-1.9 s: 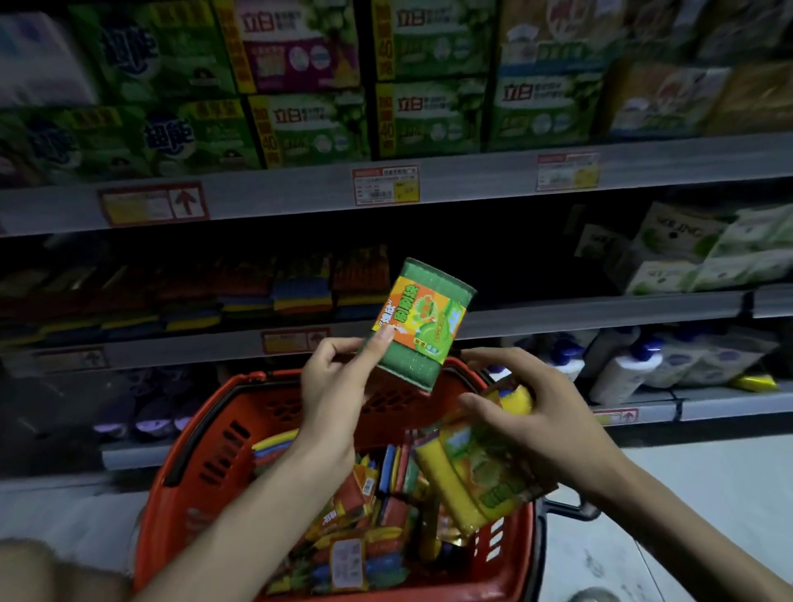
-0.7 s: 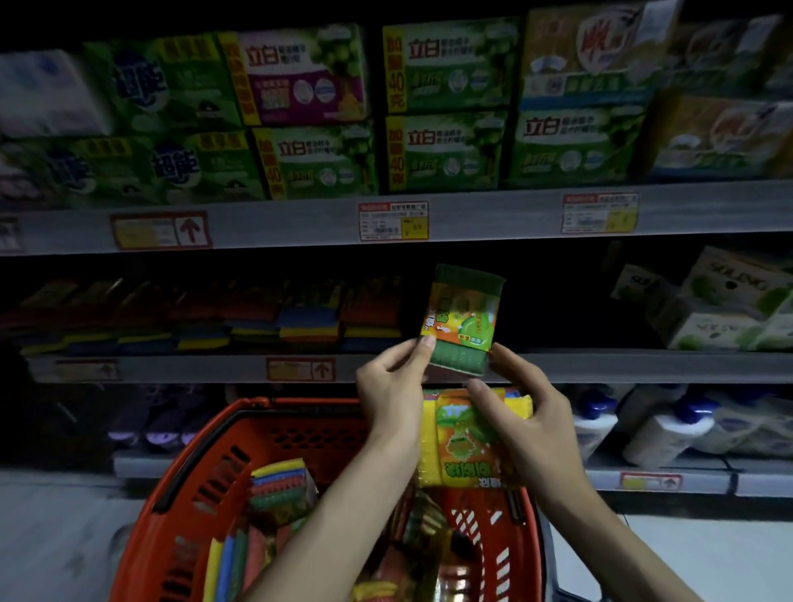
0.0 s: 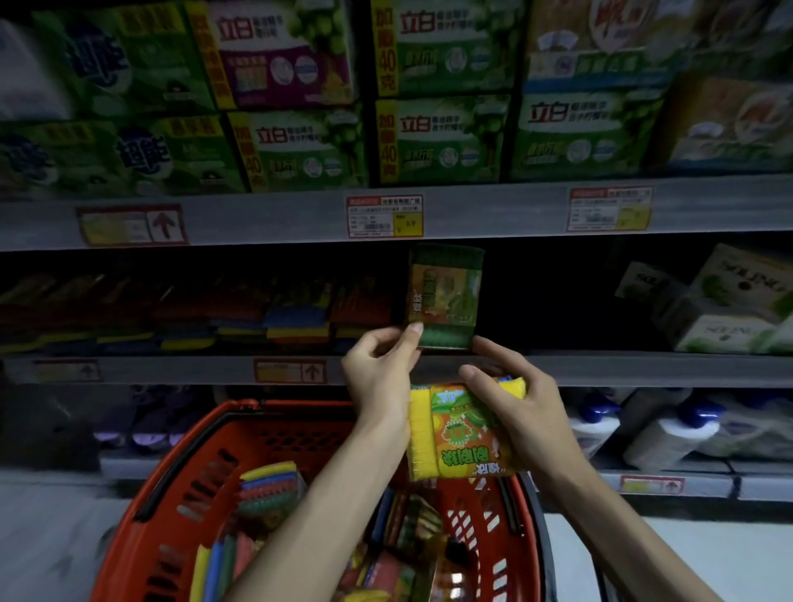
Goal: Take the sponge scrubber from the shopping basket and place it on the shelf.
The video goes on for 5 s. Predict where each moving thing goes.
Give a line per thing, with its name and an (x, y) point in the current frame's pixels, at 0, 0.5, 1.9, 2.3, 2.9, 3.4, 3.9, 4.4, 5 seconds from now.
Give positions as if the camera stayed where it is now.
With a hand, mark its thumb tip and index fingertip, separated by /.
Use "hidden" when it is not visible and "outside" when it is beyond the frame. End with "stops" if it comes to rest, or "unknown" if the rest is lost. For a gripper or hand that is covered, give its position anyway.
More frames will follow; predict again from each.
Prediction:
green-topped sponge pack: (444, 298) (432, 302) (429, 308) (428, 306) (428, 310) (435, 310) stops
sponge pack with yellow and green faces: (461, 429) (455, 426) (452, 427) (451, 429) (454, 434) (495, 436) (511, 440) (528, 436) (541, 376)
left hand: (416, 326)/(409, 331) (407, 336)/(391, 321) (391, 357)/(395, 341) (403, 358)/(393, 339) (396, 360)/(391, 342) (452, 396)/(444, 393) (477, 470)/(496, 392) (506, 482)/(509, 368) (540, 329)/(509, 322)
right hand: (470, 378)/(474, 336) (455, 374)/(470, 325) (447, 367)/(469, 328) (444, 371)/(469, 331) (441, 372)/(470, 336) (506, 372)/(501, 358) (581, 387)/(524, 395) (600, 388)/(539, 408) (582, 420)/(591, 398)

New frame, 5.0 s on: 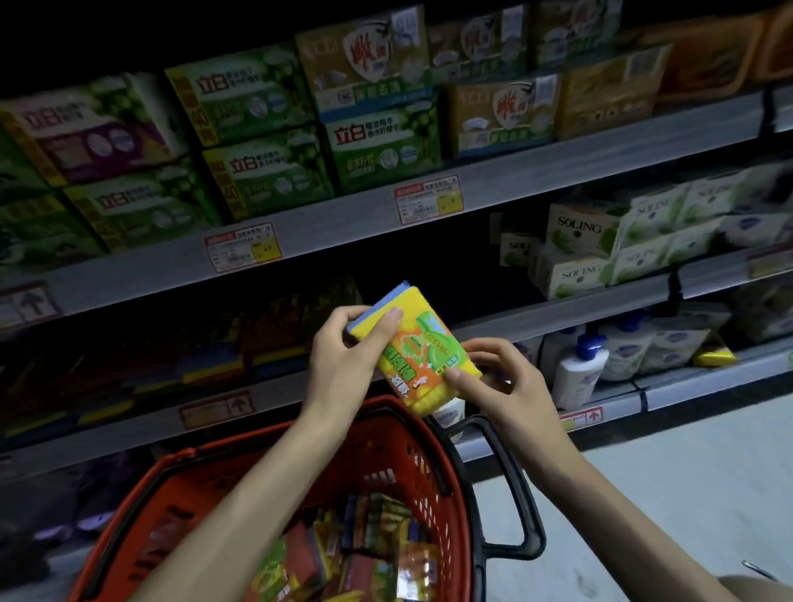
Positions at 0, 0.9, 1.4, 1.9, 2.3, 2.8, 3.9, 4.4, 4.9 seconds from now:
sponge pack with yellow and green faces: (414, 350) (417, 337) (414, 328) (412, 309) (406, 292) (396, 298) (394, 301) stops
left hand: (399, 311)/(382, 311) (356, 317)/(397, 327) (399, 339)/(382, 321) (395, 333)/(372, 302) (388, 341)/(376, 316) (384, 343)/(363, 319) (375, 348)/(367, 327) (340, 422)/(338, 391) (206, 568)/(214, 500)
right hand: (452, 377)/(459, 357) (457, 351)/(453, 315) (451, 340)/(444, 307) (435, 347)/(442, 323) (428, 327)/(435, 309) (419, 328)/(422, 308) (418, 340)/(424, 301) (391, 383)/(394, 337) (318, 567)/(308, 507)

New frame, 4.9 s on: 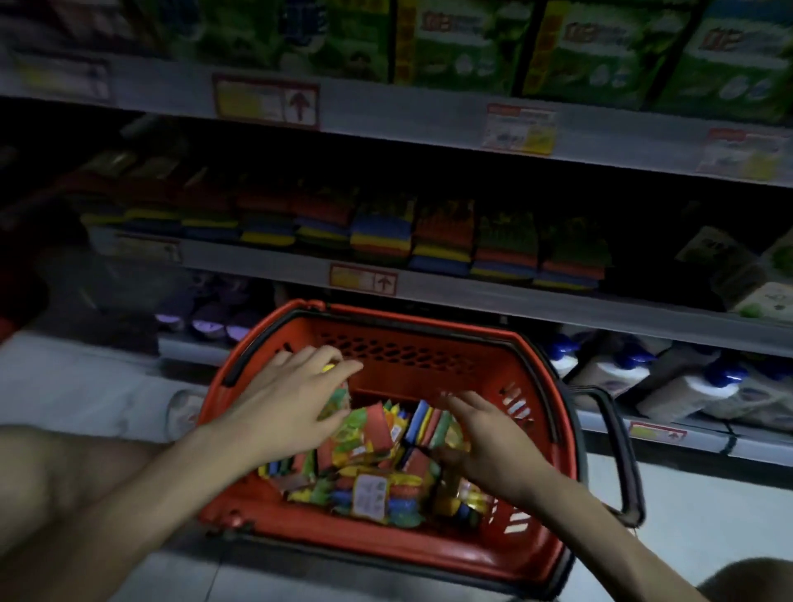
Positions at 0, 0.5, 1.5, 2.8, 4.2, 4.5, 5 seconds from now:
red-topped sponge pack: hidden (307, 447) (344, 389) (523, 311) (714, 252) (681, 249) (674, 250)
red-topped sponge pack: (362, 434) (362, 434) (461, 387) (552, 398) (688, 382) (666, 362) (665, 366)
left hand: (353, 405)/(363, 354) (296, 480)/(306, 412) (344, 411)/(335, 338) (494, 325)/(479, 293) (672, 284)/(665, 255) (658, 288)/(627, 260) (664, 283)/(624, 258)
right hand: (434, 447)/(431, 396) (357, 455)/(344, 401) (463, 385)/(473, 362) (578, 360)/(579, 339) (744, 340)/(763, 273) (706, 318)/(719, 271) (699, 328)/(723, 285)

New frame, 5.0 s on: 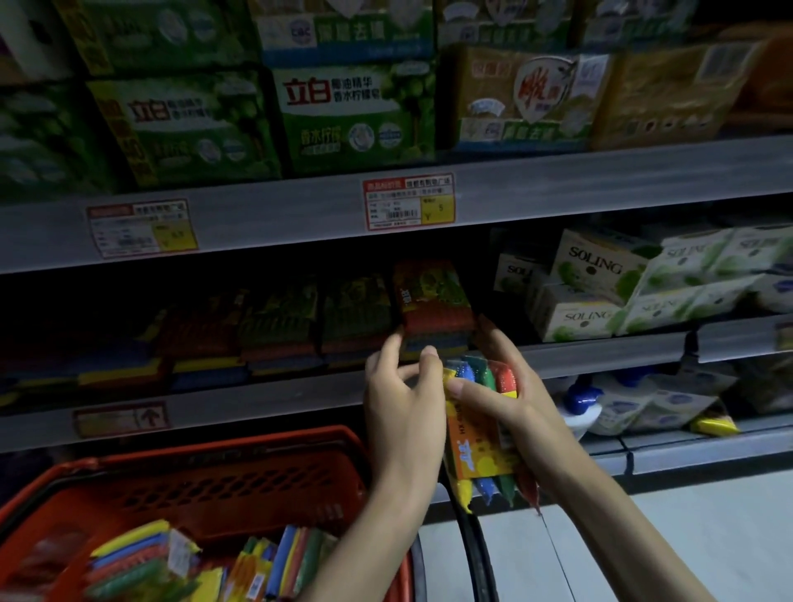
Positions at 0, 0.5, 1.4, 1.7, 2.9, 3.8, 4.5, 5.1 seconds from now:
red-topped sponge pack: (486, 428) (482, 426) (510, 390) (492, 363) (544, 297) (506, 297) (501, 304) (502, 305)
left hand: (428, 345)/(396, 321) (417, 345)/(413, 329) (520, 404)/(505, 391) (470, 363)/(493, 375) (504, 364)/(506, 331) (501, 351)/(479, 314) (482, 364)/(481, 326) (497, 401)/(484, 356)
right hand: (460, 398)/(474, 338) (455, 393)/(473, 317) (594, 355)/(557, 319) (546, 385)/(545, 377) (580, 348)/(579, 331) (551, 318)/(553, 317) (552, 320)/(547, 315) (534, 344)/(538, 344)

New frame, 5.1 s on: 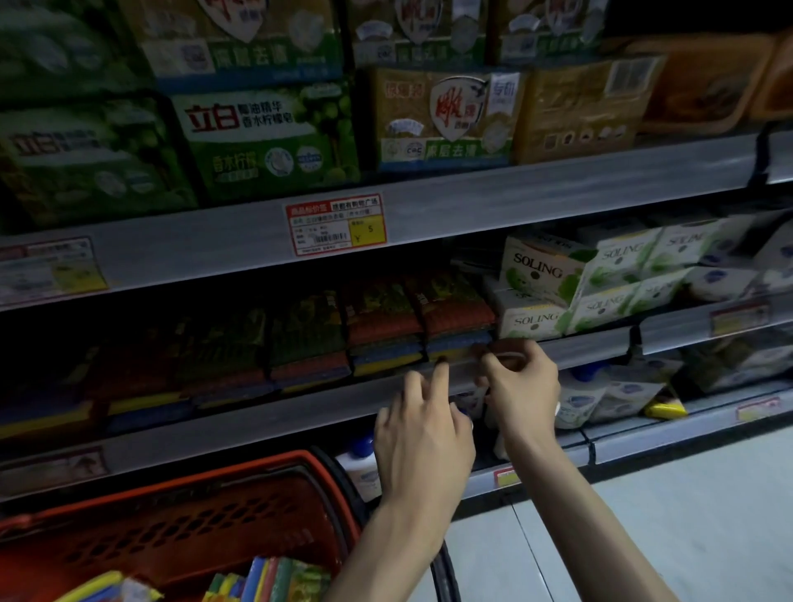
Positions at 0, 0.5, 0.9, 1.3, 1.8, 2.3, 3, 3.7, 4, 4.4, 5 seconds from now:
green-topped sponge pack: (109, 590) (109, 590) (109, 590) (109, 590) (109, 590) (109, 590) (109, 590) (109, 590) (109, 590) (109, 590) outside
left hand: (453, 413)/(439, 367) (449, 393)/(435, 353) (409, 375)/(415, 366) (373, 370)/(381, 375) (375, 366)/(383, 377) (378, 364)/(383, 373) (314, 427)/(329, 422) outside outside outside outside
right hand: (486, 351)/(490, 352) (483, 348)/(491, 347) (433, 362)/(432, 372) (410, 362)/(406, 377) (406, 350)/(410, 366) (407, 353)/(417, 374) (356, 402)/(356, 409) outside outside outside outside

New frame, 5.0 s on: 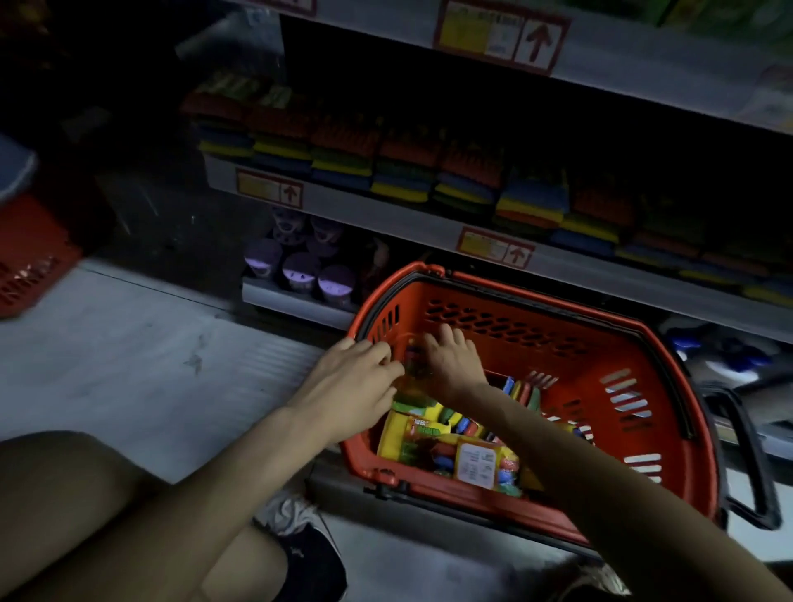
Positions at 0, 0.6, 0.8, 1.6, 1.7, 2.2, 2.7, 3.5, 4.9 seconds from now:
green-topped sponge pack: (410, 360) (485, 364) (484, 368) (482, 352) (483, 351) (459, 348) (455, 335) (443, 349) (478, 354)
multicolour sponge pack with orange band: (558, 465) (558, 465) (558, 465) (549, 465) (548, 460) (540, 467) (562, 392) (464, 430) (635, 443)
multicolour sponge pack with white label: (477, 465) (477, 465) (477, 465) (477, 465) (479, 448) (479, 446) (537, 455) (548, 478) (548, 478)
left hand: (398, 385)/(404, 366) (499, 363)/(479, 337) (501, 367)/(466, 334) (499, 346)/(483, 347) (495, 344)/(480, 348) (479, 344)/(461, 348) (472, 329)/(450, 331) (462, 341)/(429, 332) (479, 409)/(484, 303)
right hand: (409, 376)/(425, 341) (530, 339)/(520, 323) (561, 357)/(554, 357) (553, 466)/(556, 438) (543, 456)/(571, 443) (521, 467)/(536, 438) (583, 431)/(587, 360) (506, 453)/(465, 393) (654, 495)/(619, 360)

